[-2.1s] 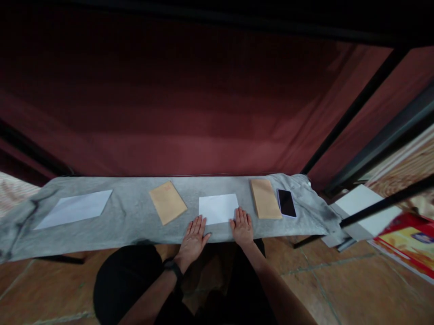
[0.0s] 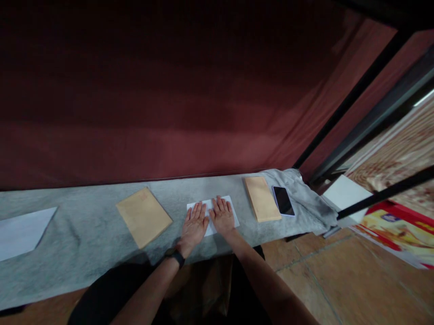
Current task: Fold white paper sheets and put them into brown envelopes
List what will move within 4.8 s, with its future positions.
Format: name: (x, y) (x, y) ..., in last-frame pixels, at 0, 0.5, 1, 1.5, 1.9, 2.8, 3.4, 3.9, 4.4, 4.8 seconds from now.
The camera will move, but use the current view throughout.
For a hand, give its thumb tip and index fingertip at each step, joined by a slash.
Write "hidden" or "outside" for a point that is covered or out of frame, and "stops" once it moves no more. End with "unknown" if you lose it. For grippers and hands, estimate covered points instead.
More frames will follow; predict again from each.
left hand: (205, 219)/(205, 206) (198, 219)/(194, 206) (212, 236)/(212, 220) (202, 236)/(201, 224) (194, 239)/(205, 228) (201, 234)/(199, 222) (201, 234)/(199, 222) (201, 231)/(200, 219) (204, 233)/(200, 218) (202, 227)/(196, 214)
right hand: (211, 211)/(213, 201) (225, 212)/(230, 201) (218, 237)/(220, 222) (221, 238)/(227, 222) (222, 235)/(226, 221) (205, 214)/(207, 203) (221, 212)/(226, 200) (226, 220)/(230, 208) (220, 230)/(223, 216) (224, 230)/(229, 216)

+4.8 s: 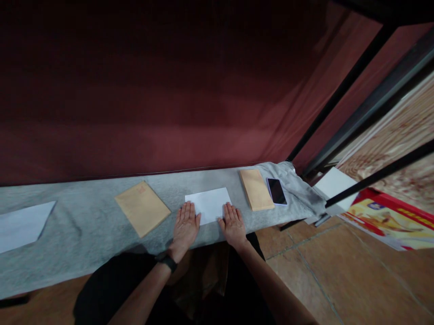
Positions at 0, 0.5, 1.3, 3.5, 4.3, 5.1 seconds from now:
left hand: (199, 216)/(194, 205) (214, 209)/(208, 197) (204, 213)/(198, 201) (193, 214)/(187, 198) (206, 215)/(201, 203) (200, 223)/(196, 211)
right hand: (220, 219)/(225, 206) (220, 219)/(225, 206) (221, 219)/(225, 206) (236, 207)/(235, 199) (214, 206)/(215, 196) (215, 218)/(214, 207)

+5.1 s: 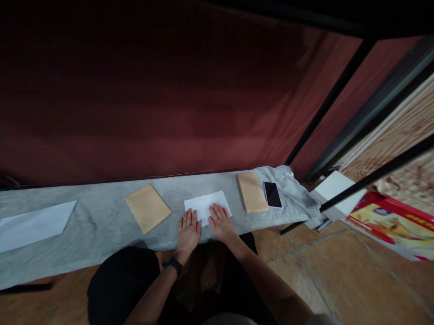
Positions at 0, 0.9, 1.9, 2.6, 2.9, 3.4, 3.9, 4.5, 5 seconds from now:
folded white paper sheet: (207, 209) (206, 209) (205, 208) (208, 209) (210, 214) (213, 217) (215, 211) (212, 212) (212, 212)
left hand: (198, 223)/(194, 212) (213, 213)/(208, 203) (206, 219)/(203, 208) (195, 204)/(195, 197) (195, 210)/(194, 210) (195, 225)/(196, 227) (203, 221)/(204, 217) (199, 217)/(199, 214) (200, 217)/(198, 206)
right hand: (211, 219)/(211, 208) (218, 220)/(221, 208) (215, 204)/(218, 194) (227, 233)/(227, 220) (229, 236)/(228, 220) (228, 235)/(217, 226) (229, 223)/(222, 220) (227, 219)/(223, 217) (223, 222)/(221, 212)

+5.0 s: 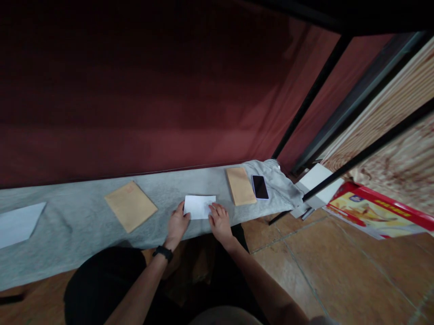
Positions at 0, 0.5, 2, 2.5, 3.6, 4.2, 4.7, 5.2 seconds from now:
folded white paper sheet: (200, 207) (209, 205) (209, 206) (209, 205) (208, 205) (206, 205) (206, 190) (195, 195)
left hand: (188, 213)/(186, 202) (198, 212)/(193, 199) (212, 229)/(209, 212) (210, 226)/(209, 212) (203, 209)/(199, 199) (200, 206)/(198, 202) (193, 193)/(196, 192) (185, 199)/(177, 186)
right hand: (211, 216)/(209, 207) (213, 216)/(211, 207) (217, 215)/(221, 204) (209, 213)/(209, 204) (216, 206)/(218, 196) (216, 206)/(218, 196) (210, 198)/(204, 195) (211, 191)/(212, 187)

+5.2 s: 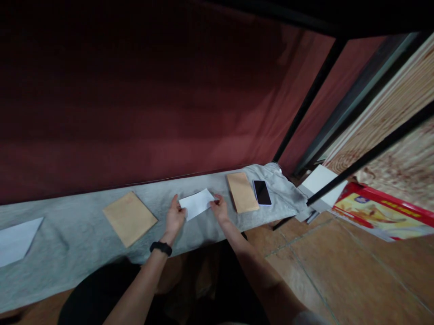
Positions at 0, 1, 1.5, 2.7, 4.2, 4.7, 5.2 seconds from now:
left hand: (185, 209)/(177, 195) (194, 211)/(191, 201) (200, 212)/(200, 202) (200, 220)/(197, 208) (191, 209)/(185, 200) (189, 213)/(184, 204) (141, 240)/(148, 230)
right hand: (211, 199)/(212, 195) (200, 207)/(201, 197) (207, 206)/(206, 196) (207, 211)/(206, 201) (197, 207)/(195, 200) (203, 201)/(204, 192) (204, 200)/(204, 192)

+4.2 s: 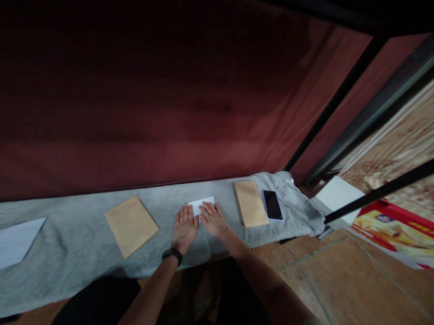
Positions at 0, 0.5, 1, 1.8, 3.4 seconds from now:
brown envelope: (132, 225) (132, 225) (130, 225) (169, 241) (203, 252)
left hand: (195, 218)/(190, 207) (193, 223)/(188, 212) (141, 250)/(149, 238) (192, 269)/(197, 251) (201, 269)/(215, 238)
right hand: (202, 216)/(200, 208) (209, 210)/(210, 200) (209, 209)/(210, 200) (191, 253)/(189, 252) (228, 248)/(224, 244)

